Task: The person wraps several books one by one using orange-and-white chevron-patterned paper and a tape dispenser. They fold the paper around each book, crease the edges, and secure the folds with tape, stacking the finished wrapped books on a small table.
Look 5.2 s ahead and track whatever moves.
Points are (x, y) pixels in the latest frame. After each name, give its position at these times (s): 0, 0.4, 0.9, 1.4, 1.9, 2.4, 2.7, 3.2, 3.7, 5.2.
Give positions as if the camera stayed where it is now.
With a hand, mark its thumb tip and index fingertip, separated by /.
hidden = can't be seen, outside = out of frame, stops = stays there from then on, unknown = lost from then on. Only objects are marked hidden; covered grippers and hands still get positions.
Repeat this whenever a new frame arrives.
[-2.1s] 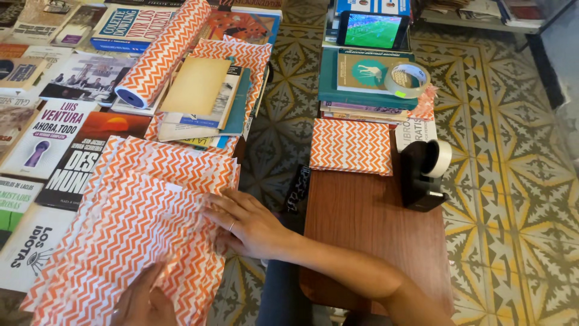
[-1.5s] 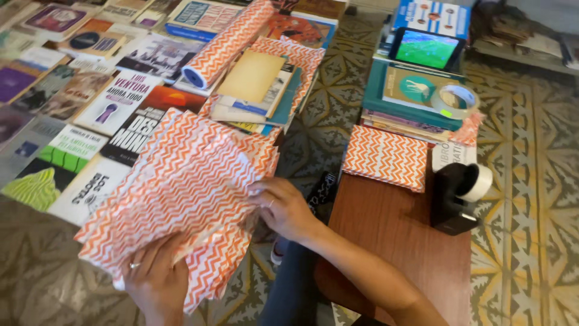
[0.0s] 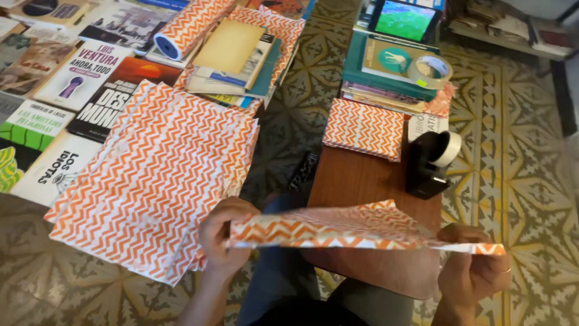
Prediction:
orange-and-white chevron paper sheet: (348, 228) (363, 229) (356, 222) (364, 235) (365, 234) (360, 231) (357, 228) (356, 224) (366, 225) (362, 229)
thin tan paperback book: (230, 46) (230, 46) (230, 46) (230, 46) (230, 46) (233, 49) (237, 48) (240, 54) (331, 126) (371, 213)
left hand: (251, 236)/(249, 217) (311, 186)/(309, 185) (316, 176)/(308, 164) (322, 183)/(321, 180) (252, 52)/(240, 35) (260, 85)/(225, 64) (249, 80)/(230, 71) (242, 82)/(241, 75) (295, 121)/(303, 111) (338, 244)/(341, 228)
right hand: (462, 246)/(464, 245) (434, 236)/(451, 229) (422, 238)/(421, 234) (404, 242)/(407, 223) (409, 246)/(412, 227) (393, 257)/(392, 238) (388, 253)/(391, 234) (387, 251)/(389, 234) (395, 233)/(416, 207) (368, 238)/(366, 224)

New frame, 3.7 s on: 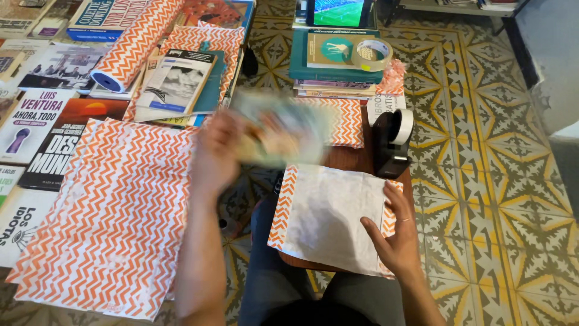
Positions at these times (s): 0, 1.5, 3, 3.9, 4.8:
orange-and-white chevron paper sheet: (335, 219) (338, 222) (323, 218) (333, 235) (338, 226)
thin tan paperback book: (279, 129) (344, 205) hidden hidden hidden
left hand: (240, 133)/(245, 122) (317, 243)/(318, 226) (328, 256)/(327, 227) (317, 238)/(322, 225) (338, 251)/(328, 221)
right hand: (363, 221)/(379, 192) (346, 230)/(343, 217) (346, 231)/(351, 232) (353, 234)/(337, 228) (411, 154)/(414, 158)

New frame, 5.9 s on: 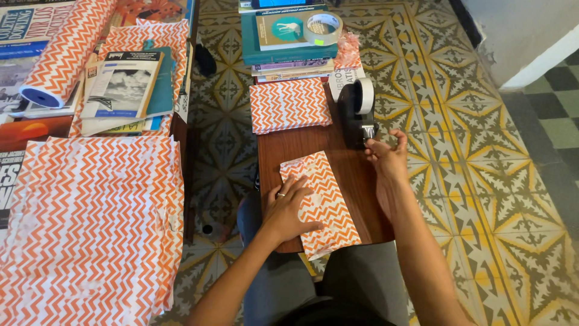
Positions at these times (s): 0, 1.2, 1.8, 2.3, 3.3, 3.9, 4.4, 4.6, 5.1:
piece of clear tape: (371, 145) (320, 200) (318, 204) hidden hidden hidden hidden hidden hidden
left hand: (324, 228)/(310, 196) (323, 228)/(313, 195) (321, 226)/(311, 191) (322, 218)/(312, 193) (328, 253)/(323, 240) (307, 242)/(303, 234) (326, 277)/(322, 254) (326, 274)/(325, 249) (323, 256)/(329, 246)
right hand: (370, 142)/(389, 131) (331, 196)/(330, 191) (325, 209)/(324, 205) (327, 223)/(326, 217) (336, 249)/(336, 243) (324, 243)/(333, 242) (324, 243)/(334, 239) (328, 242)/(334, 226) (353, 253)/(338, 246)

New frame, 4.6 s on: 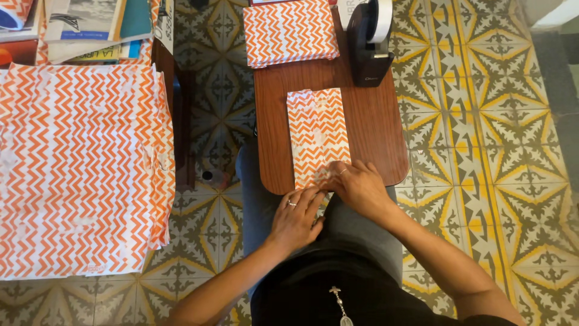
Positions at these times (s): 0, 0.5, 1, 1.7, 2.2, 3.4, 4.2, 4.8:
left hand: (323, 216)/(323, 192) (321, 199)/(328, 189) (323, 183)/(325, 182) (314, 178)/(306, 166) (326, 213)/(327, 187) (324, 211)/(328, 176) (333, 210)/(338, 164) (332, 207)/(338, 165)
right hand: (327, 186)/(334, 170) (352, 196)/(337, 189) (330, 189)/(333, 180) (330, 180)/(337, 178) (330, 179)/(337, 174) (344, 176)/(342, 176) (388, 47)/(385, 55) (395, 65)/(394, 71)

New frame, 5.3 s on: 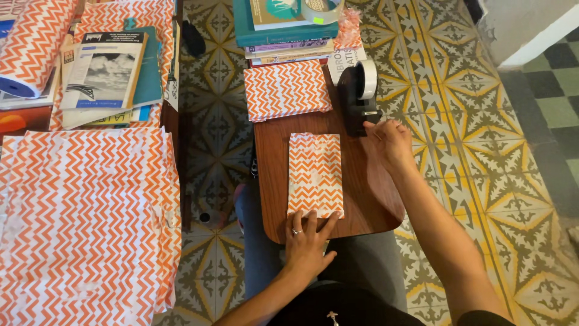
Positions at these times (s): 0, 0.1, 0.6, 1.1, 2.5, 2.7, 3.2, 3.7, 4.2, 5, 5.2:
orange-and-white chevron paper sheet: (316, 176) (316, 176) (315, 176) (313, 175) (314, 174) (314, 174) (330, 215) (312, 194) (309, 191) (305, 183) (302, 184)
piece of clear tape: hidden hidden (371, 133) (352, 134) (318, 206) hidden hidden hidden hidden hidden hidden
left hand: (335, 255)/(338, 214) (334, 254)/(338, 213) (333, 254)/(337, 213) (332, 254)/(326, 213) (333, 253)/(318, 207) (334, 259)/(321, 207) (302, 232)/(297, 215) (324, 246)/(324, 223) (304, 228)/(311, 226) (304, 226)/(303, 225) (298, 226)/(293, 222)
right hand: (380, 126)/(381, 134) (380, 128)/(384, 136) (374, 130)/(374, 131) (357, 139)/(372, 134) (327, 209)/(329, 203) (337, 206)/(339, 199) (360, 206)/(355, 193) (333, 254)/(327, 231) (338, 227)/(329, 221) (313, 224)/(320, 220) (313, 225)/(322, 221)

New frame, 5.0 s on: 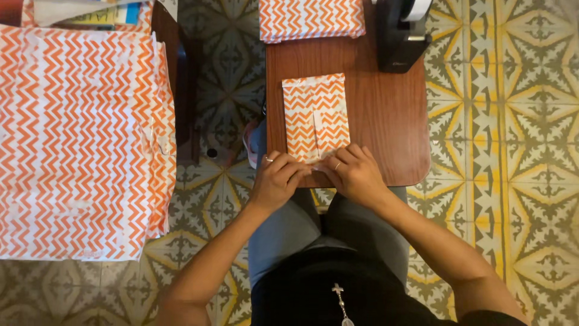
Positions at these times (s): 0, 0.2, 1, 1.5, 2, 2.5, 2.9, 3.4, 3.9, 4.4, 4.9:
orange-and-white chevron paper sheet: (317, 120) (312, 122) (312, 124) (312, 125) (324, 134) (324, 134) (327, 130) (328, 130) (326, 133) (321, 126) (325, 125)
left hand: (309, 170)/(308, 168) (303, 169)/(298, 164) (323, 202)/(319, 178) (321, 196)/(324, 169) (317, 189)/(322, 183) (318, 180)/(317, 177) (318, 177)/(315, 167) (307, 168)/(297, 159) (324, 198)/(323, 179) (331, 203)/(335, 165) (341, 212)/(347, 167)
right hand: (320, 168)/(328, 165) (319, 169)/(329, 166) (324, 168)/(336, 163) (348, 168)/(341, 167) (337, 188)/(339, 189) (334, 180)/(337, 177) (323, 177)/(327, 175) (323, 176)/(329, 176) (324, 176)/(326, 175) (342, 163)/(347, 160) (364, 145)/(363, 142)

